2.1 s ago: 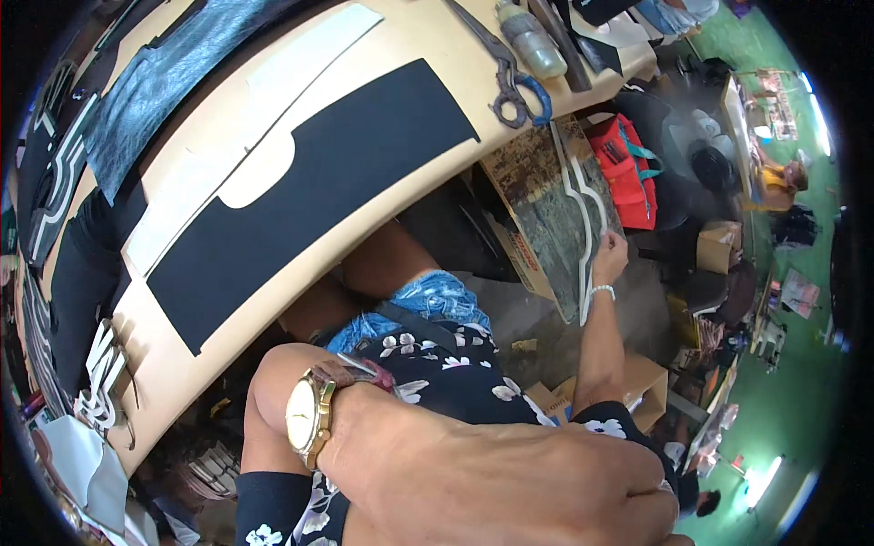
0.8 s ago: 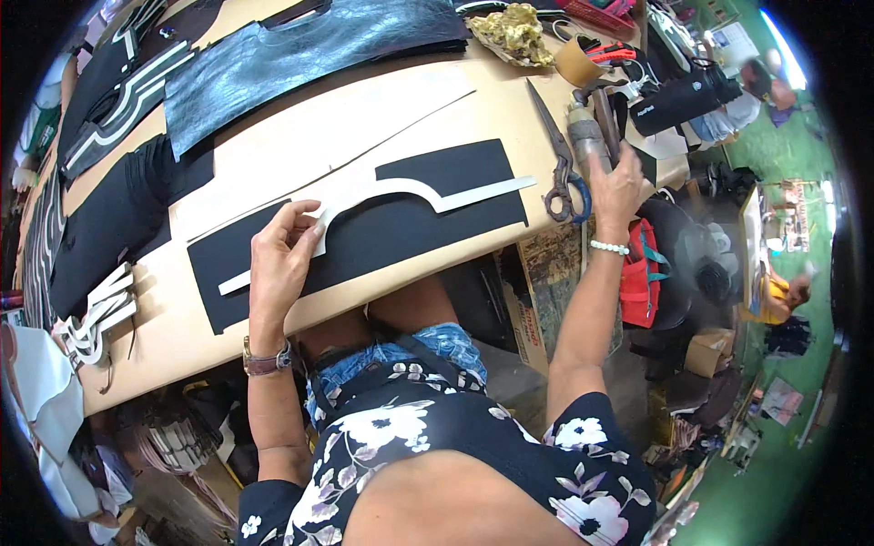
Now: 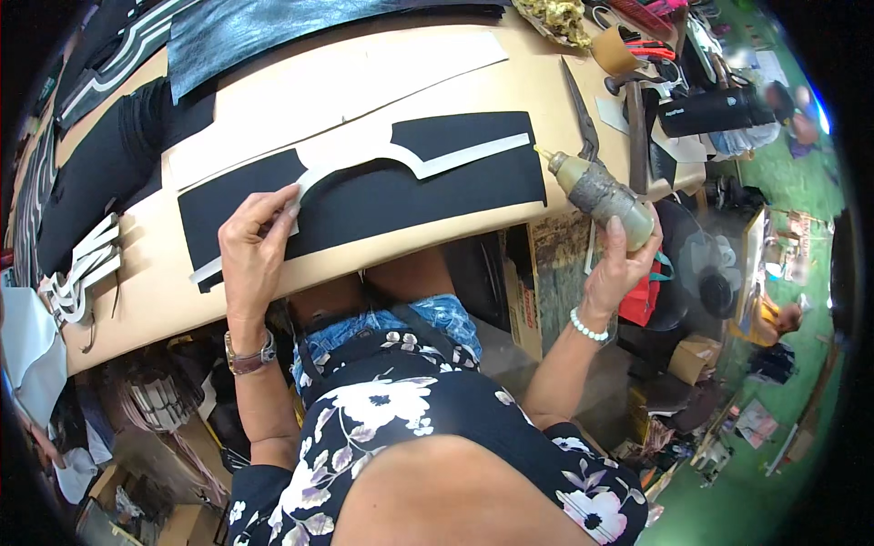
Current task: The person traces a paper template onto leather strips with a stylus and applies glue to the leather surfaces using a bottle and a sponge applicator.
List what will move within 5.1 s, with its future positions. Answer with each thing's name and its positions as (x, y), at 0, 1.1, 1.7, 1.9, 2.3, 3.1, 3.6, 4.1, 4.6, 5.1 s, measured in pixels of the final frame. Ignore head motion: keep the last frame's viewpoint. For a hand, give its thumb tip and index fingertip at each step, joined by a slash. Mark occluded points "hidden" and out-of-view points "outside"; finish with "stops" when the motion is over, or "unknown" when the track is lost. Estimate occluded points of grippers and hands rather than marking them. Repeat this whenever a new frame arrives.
glue squeeze bottle: (601, 195) (554, 151) (578, 12) (573, 25) (602, 33) (602, 81) (630, 64) (524, 37) (399, 109) (394, 192)
yellow glue lump on cardboard: (553, 19) (553, 19) (553, 19) (553, 19) (557, 16) (569, 41) outside outside outside (300, 45)
left hand: (293, 207)/(295, 186) (555, 166)/(535, 119) (531, 21)/outside (527, 17)/outside (533, 26)/outside (568, 26)/outside outside outside (211, 6)/outside (342, 92)/outside
right hand: (614, 215)/(648, 203) (561, 192)/(557, 145) (542, 28)/(593, 15) (536, 41)/(590, 33) (573, 45)/(622, 41) (578, 87)/(615, 81) (605, 66)/(624, 55) (459, 74)/(519, 30) (380, 136)/(430, 58) (403, 182)/(385, 123)

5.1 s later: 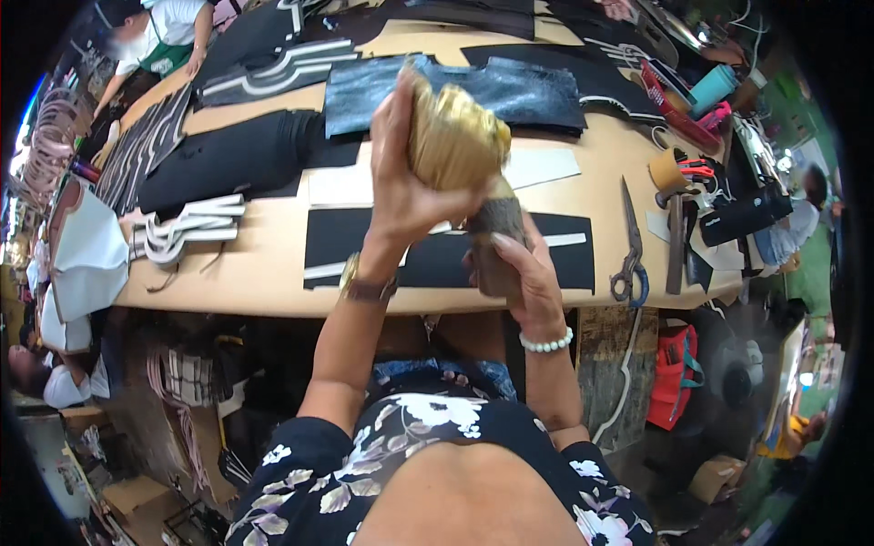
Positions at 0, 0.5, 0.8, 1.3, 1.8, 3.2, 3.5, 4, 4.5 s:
glue squeeze bottle: (497, 239) (509, 259) (456, 254) (484, 277) (510, 253) (487, 254) (505, 273) (506, 246) (591, 267)
yellow glue lump on cardboard: (456, 136) (399, 126) (379, 109) (455, 160) (428, 130) (436, 149) (422, 158) (448, 179) (415, 43)
left hand: (473, 174)/(391, 71) (399, 129)/(360, 74) (386, 132)/(342, 62) (471, 223)/(433, 77) (440, 139)/(391, 76) (456, 177)/(391, 93) (430, 168)/(380, 106) (485, 210)/(391, 117) (352, 12)/(413, 10)
right hand: (497, 242)/(488, 204) (505, 282)/(520, 209) (451, 279)/(468, 234) (473, 244)/(472, 216) (491, 271)/(495, 221) (464, 290)/(489, 238) (483, 298)/(503, 241) (476, 259)/(521, 214) (559, 276)/(618, 249)

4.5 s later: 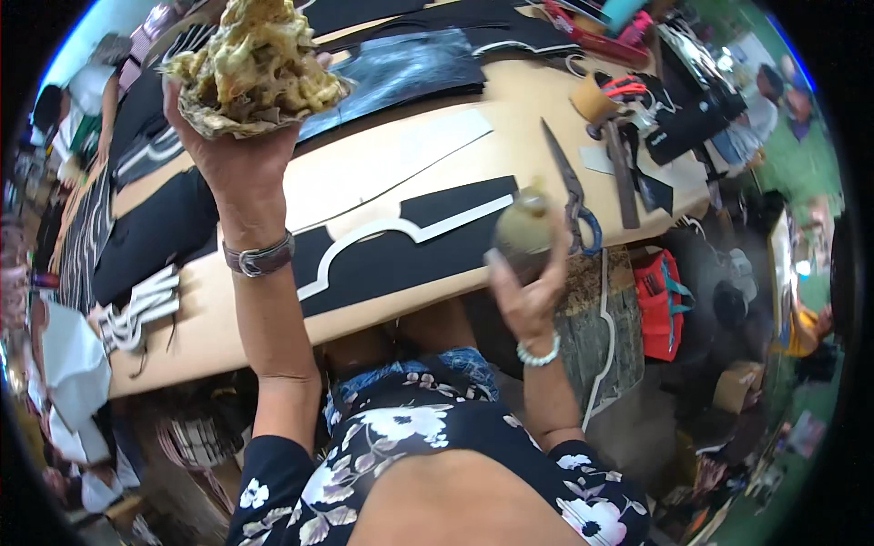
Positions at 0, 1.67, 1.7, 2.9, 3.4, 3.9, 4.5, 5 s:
glue squeeze bottle: (526, 235) (549, 136) (539, 125) (474, 135) stops
yellow glue lump on cardboard: (257, 71) (582, 67) stops
tan cylindrical tool cup: (593, 98) (593, 98) (593, 98) (604, 97) (575, 96) (577, 91) (585, 97) (572, 92)
bunch of red utility knives: (624, 87) (624, 87) (624, 87) hidden (609, 68) (591, 65) (590, 60) (571, 54)
left hand: (178, 77)/(252, 35) (555, 146)/(547, 120) (544, 139)/(534, 112) (567, 84)/(570, 59) (558, 95)/(576, 61) (558, 81)/(553, 72) (581, 87)/(568, 61) (576, 74)/(565, 55)
right hand: (491, 255)/(553, 207) (552, 164)/(582, 124) (563, 148)/(587, 112) (612, 94)/(603, 74) (579, 88)/(577, 71) (608, 70)/(611, 79) (581, 60)/(586, 57) (608, 112)/(608, 115)

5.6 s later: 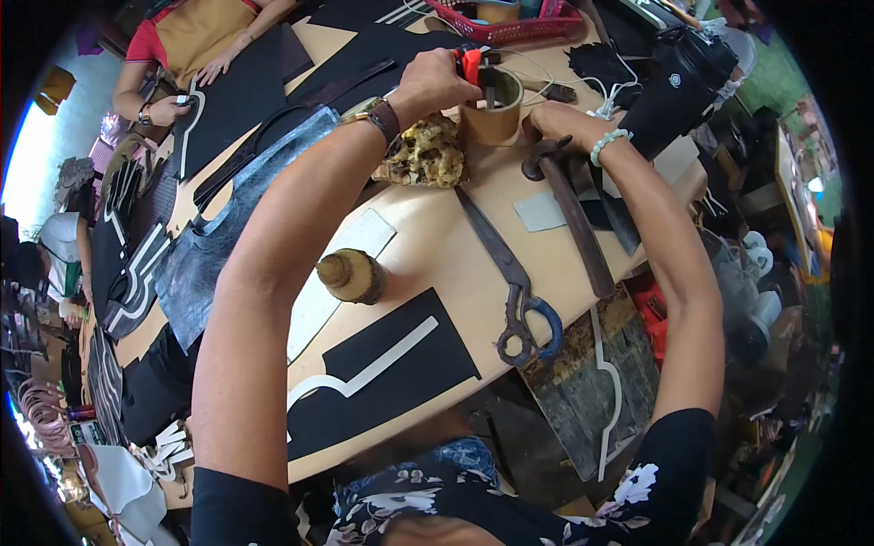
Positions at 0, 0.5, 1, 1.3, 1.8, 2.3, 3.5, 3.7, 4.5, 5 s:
tan cylindrical tool cup: (492, 111) (490, 108) (501, 118) (526, 120) (524, 128) stops
bunch of red utility knives: (470, 66) (466, 64) (493, 75) (516, 78) (565, 115) stops
left hand: (480, 96)/(460, 82) (482, 95)/(464, 84) (494, 108)/(475, 96) (519, 114)/(501, 103) (465, 67)/(462, 40) (270, 231)/(273, 237) (249, 461)/(223, 447) (247, 462)/(223, 447) (248, 460)/(228, 443) unknown
right hand: (539, 145)/(536, 139) (559, 55)/(559, 49) (504, 76)/(490, 53) (529, 69)/(520, 56) (540, 50)/(554, 51) (489, 82)/(485, 79) (539, 50)/(545, 44) (555, 58)/(564, 55) (534, 8)/(537, 19) (528, 61)/(537, 65)

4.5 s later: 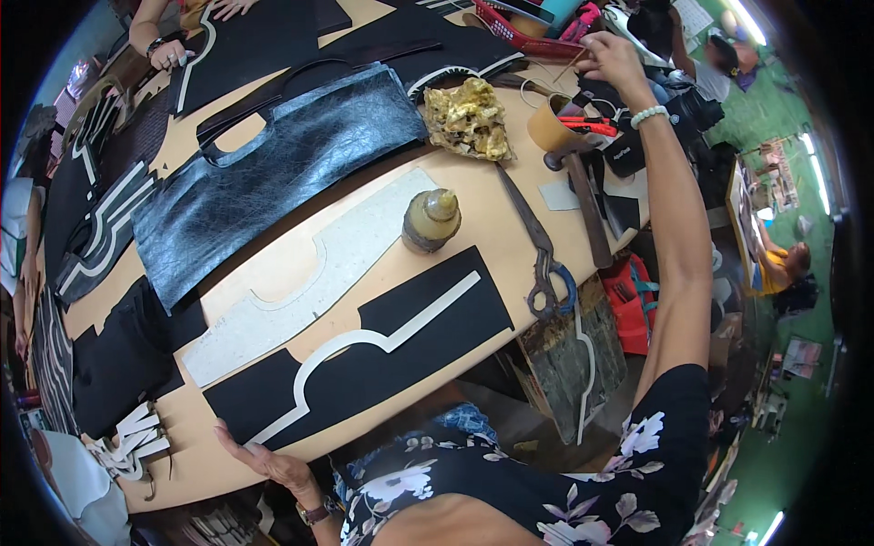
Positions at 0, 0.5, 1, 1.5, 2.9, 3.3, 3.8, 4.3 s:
bunch of red utility knives: (586, 126) (586, 126) (562, 84) stops
right hand: (580, 38)/(576, 45) (554, 74)/(558, 79) (569, 114)/(565, 107) (586, 41)/(588, 54) (674, 538)/outside outside (546, 101)/(542, 90) (608, 51)/(602, 55)

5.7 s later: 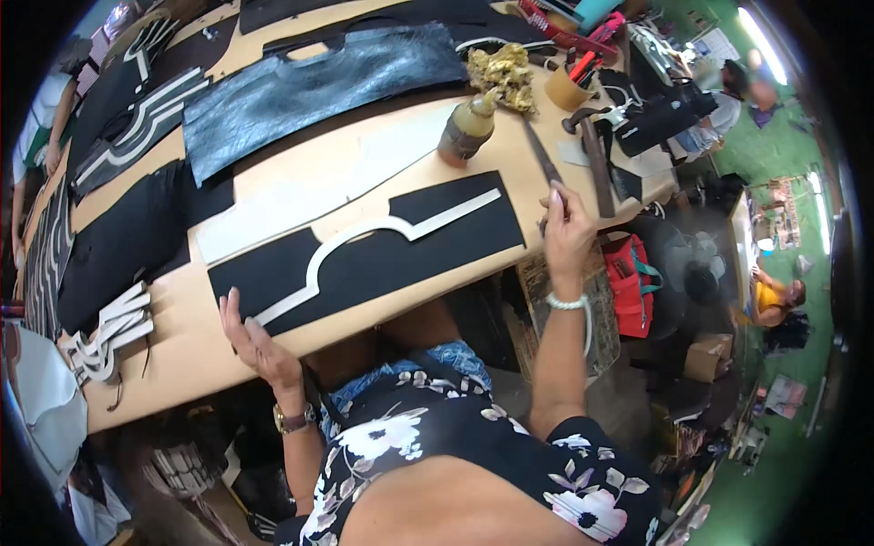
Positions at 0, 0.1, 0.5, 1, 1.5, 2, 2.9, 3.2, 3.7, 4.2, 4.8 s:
glue squeeze bottle: (466, 131) (466, 131) (466, 131) (466, 131) (492, 125) (584, 223) (571, 210) (572, 214) (563, 210) (557, 207) (555, 207)
wide white paper template: (336, 180) (336, 180) (336, 180) (336, 180) (337, 172) (356, 152) stops
left hand: (245, 323)/(230, 294) (247, 316)/(228, 293) (261, 308)/(233, 288) (309, 283)/(287, 260) (280, 220)/(277, 195) (322, 271)/(296, 217) (311, 295)/(310, 277) (313, 296)/(309, 277) (283, 321)/(271, 295) (272, 322)/(268, 306) (271, 321)/(269, 305)
right hand: (558, 192)/(556, 183) (546, 213)/(545, 200) (507, 221)/(514, 207) (456, 206)/(478, 178) (471, 137)/(493, 116) (584, 252)/(605, 234) (593, 223)/(617, 199) (609, 230)/(606, 212) (584, 225)/(606, 207) (578, 219)/(600, 204) (575, 217)/(595, 205)

